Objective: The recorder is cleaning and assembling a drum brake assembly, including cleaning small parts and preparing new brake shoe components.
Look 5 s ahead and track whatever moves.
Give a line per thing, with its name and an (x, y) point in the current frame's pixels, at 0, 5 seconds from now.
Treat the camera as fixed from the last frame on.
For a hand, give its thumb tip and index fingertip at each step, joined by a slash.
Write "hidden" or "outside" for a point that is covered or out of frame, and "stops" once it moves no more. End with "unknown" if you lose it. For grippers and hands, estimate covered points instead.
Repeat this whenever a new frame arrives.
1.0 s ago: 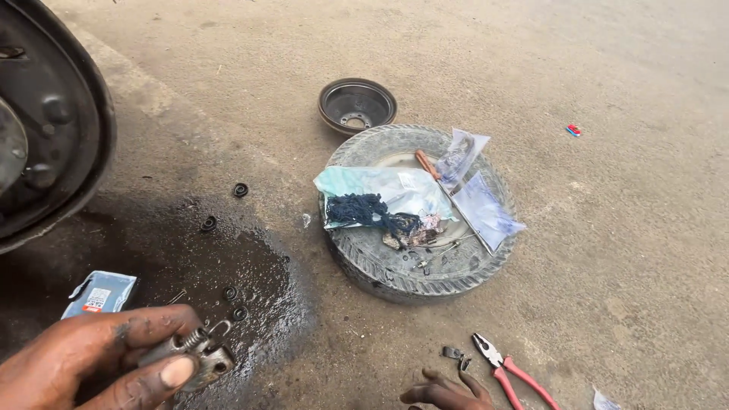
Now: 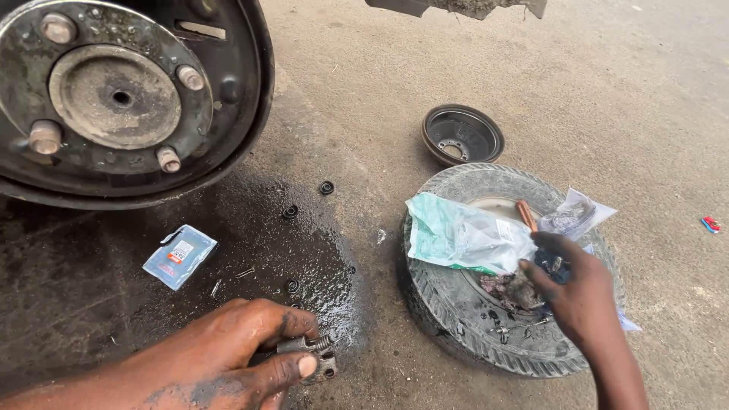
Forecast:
green printed parts packet: (467, 236) (492, 311)
left hand: (313, 361)/(321, 351) outside/(317, 408)
right hand: (518, 268)/(537, 237) (552, 291)/(544, 275)

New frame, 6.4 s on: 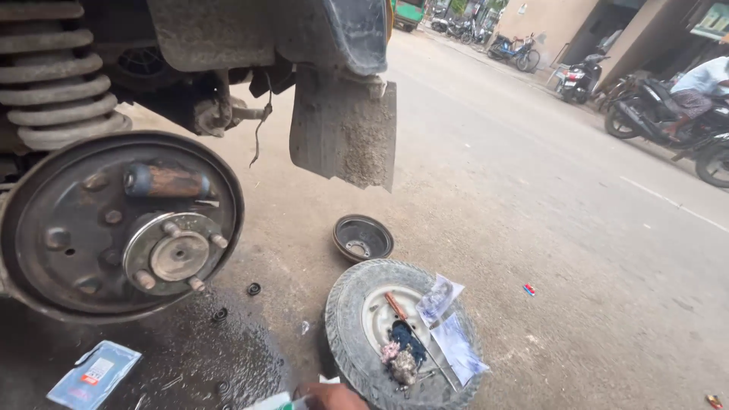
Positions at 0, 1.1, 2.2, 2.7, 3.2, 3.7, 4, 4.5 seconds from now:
green printed parts packet: (279, 403) outside outside outside stops
left hand: outside/(326, 401) outside outside outside outside outside outside outside

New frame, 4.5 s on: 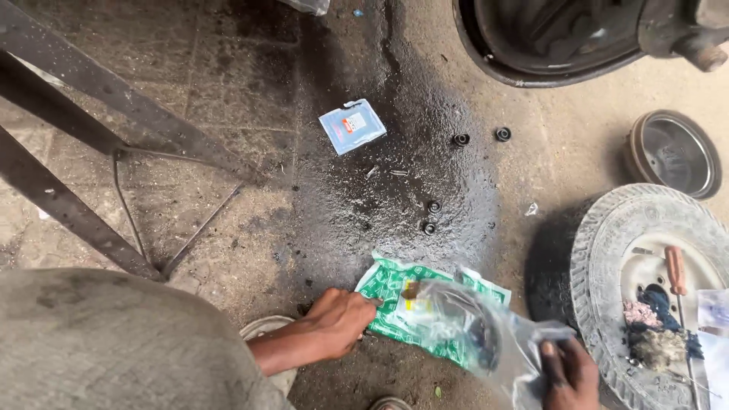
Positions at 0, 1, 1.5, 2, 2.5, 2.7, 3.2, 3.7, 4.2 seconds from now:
clear plastic bag: (490, 336) (553, 354) (607, 363) (641, 380) outside outside stops
olive-grey curved brake shoe: (467, 313) (477, 306) (507, 308) stops
reddish-brown curved brake shoe: (458, 298) (461, 273) stops
metal brake adjuster strut: hidden hidden hidden hidden hidden (359, 325) (376, 316) (378, 334) (379, 335)
left hand: (343, 322)/(364, 302) (341, 319)/(372, 296) (341, 322)/(373, 296) (347, 330)/(370, 297) (338, 325)/(376, 296) (343, 328)/(376, 305) (378, 322)/(373, 307) (422, 312)/(418, 315) (406, 342)/(401, 328)
right hand: (542, 339)/(541, 333) (600, 357)/(596, 348) (698, 374)/(688, 360) outside outside (539, 359)/(537, 337) (428, 312)/(427, 292) (520, 339)/(533, 335) (525, 322)/(521, 322)

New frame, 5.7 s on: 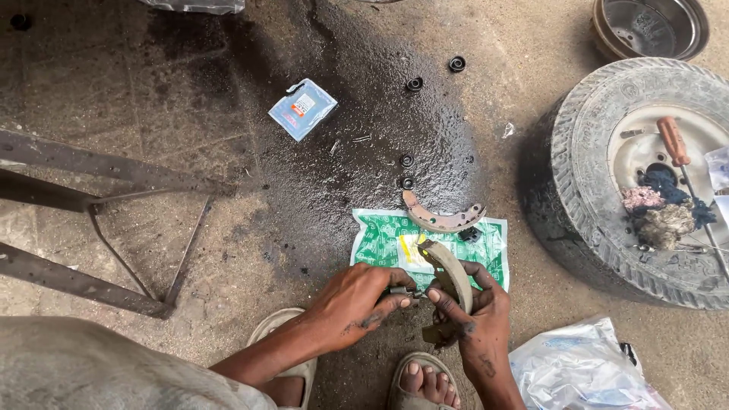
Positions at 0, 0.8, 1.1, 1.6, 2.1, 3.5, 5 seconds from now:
olive-grey curved brake shoe: (452, 285) (428, 317) (426, 315) (417, 333) (416, 333) (440, 310) (590, 384)
metal brake adjuster strut: (401, 292) (399, 287) (397, 291) (393, 297) (391, 302) (414, 286) (508, 335)
left hand: (406, 304)/(408, 285) (401, 295)/(398, 276) (400, 296)/(401, 270) (379, 293)/(403, 277) (364, 296)/(379, 285) (408, 294)/(410, 274) (658, 292)/(688, 276)
right hand: (428, 293)/(444, 269) (436, 280)/(419, 278) (437, 282)/(421, 279) (423, 288)/(425, 279) (416, 294)/(408, 283) (451, 284)/(432, 270) (561, 365)/(562, 354)

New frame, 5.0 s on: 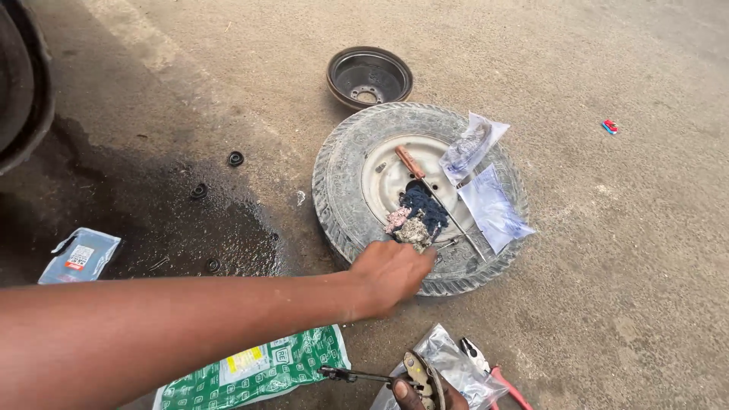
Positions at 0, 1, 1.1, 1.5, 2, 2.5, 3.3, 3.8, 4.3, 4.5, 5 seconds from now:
olive-grey curved brake shoe: (424, 383) (350, 364) (333, 371) (292, 402) (290, 401) (302, 400) (370, 370) (389, 361) (330, 380) stops
reddish-brown curved brake shoe: (268, 296) (268, 296) (268, 296) (268, 296) (268, 296) (268, 296) (273, 299) (192, 311) (211, 404) (210, 409) (221, 409)
metal brake adjuster strut: (359, 376) (276, 396) (255, 409) outside outside outside (309, 407) (324, 395) outside (273, 406) (270, 406)
long brake return spring: (444, 245) (222, 376) (200, 394) outside outside outside (318, 364) (338, 350) (271, 366) (280, 363) (265, 369)
left hand: (405, 287)/(418, 262) (186, 380)/(204, 363) (163, 407)/(182, 389) outside outside outside (256, 323)/(254, 308) (147, 322)/(166, 302) (196, 371)/(211, 376) (190, 375)/(210, 382) (185, 380)/(205, 380)
right hand: (405, 378)/(411, 362) (315, 374)/(327, 356) (294, 381)/(313, 364) outside/(272, 392) outside/(271, 397) outside/(282, 400) (342, 382)/(358, 374) (367, 371)/(375, 369) (293, 386)/(310, 384) (301, 386)/(320, 386) (297, 389)/(313, 376)

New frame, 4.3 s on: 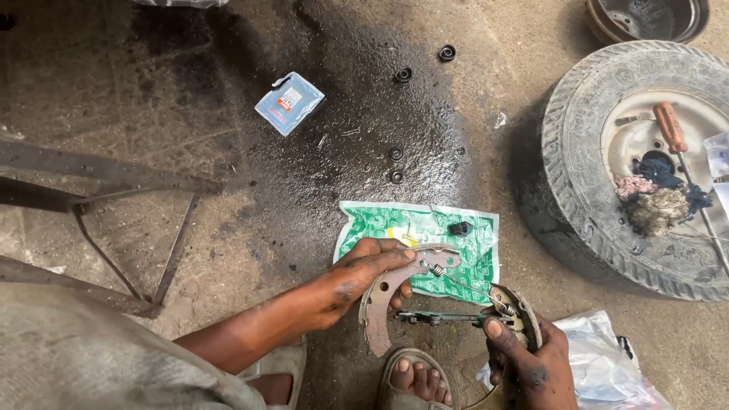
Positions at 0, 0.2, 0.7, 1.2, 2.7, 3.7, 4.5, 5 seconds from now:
olive-grey curved brake shoe: (522, 330) (519, 326) (517, 324) (512, 328) (421, 390) (411, 392) (378, 382) (373, 365)
reddish-brown curved brake shoe: (387, 281) (376, 284) (374, 289) (372, 291) (390, 266) (440, 264) (417, 258) (399, 249)
metal brake adjuster strut: (442, 318) (442, 316) (439, 314) (438, 319) (448, 315) (465, 327) (446, 325) (448, 309)
long brake return spring: (461, 284) (462, 284) (454, 283) (453, 287) (444, 311) (470, 328) (445, 319) (442, 306)
left hand: (413, 253)/(413, 263) (406, 254)/(407, 266) (390, 254)/(389, 260) (398, 256)/(415, 259) (403, 262)/(402, 233) (407, 268)/(431, 248) (406, 263)/(417, 249) (391, 256)/(401, 234)
right hand: (488, 314)/(487, 319) (485, 317)/(489, 325) (481, 317)/(487, 313) (474, 321)/(486, 311) (482, 331)/(434, 293) (491, 358)/(451, 317) (463, 356)/(437, 312) (458, 339)/(439, 278)

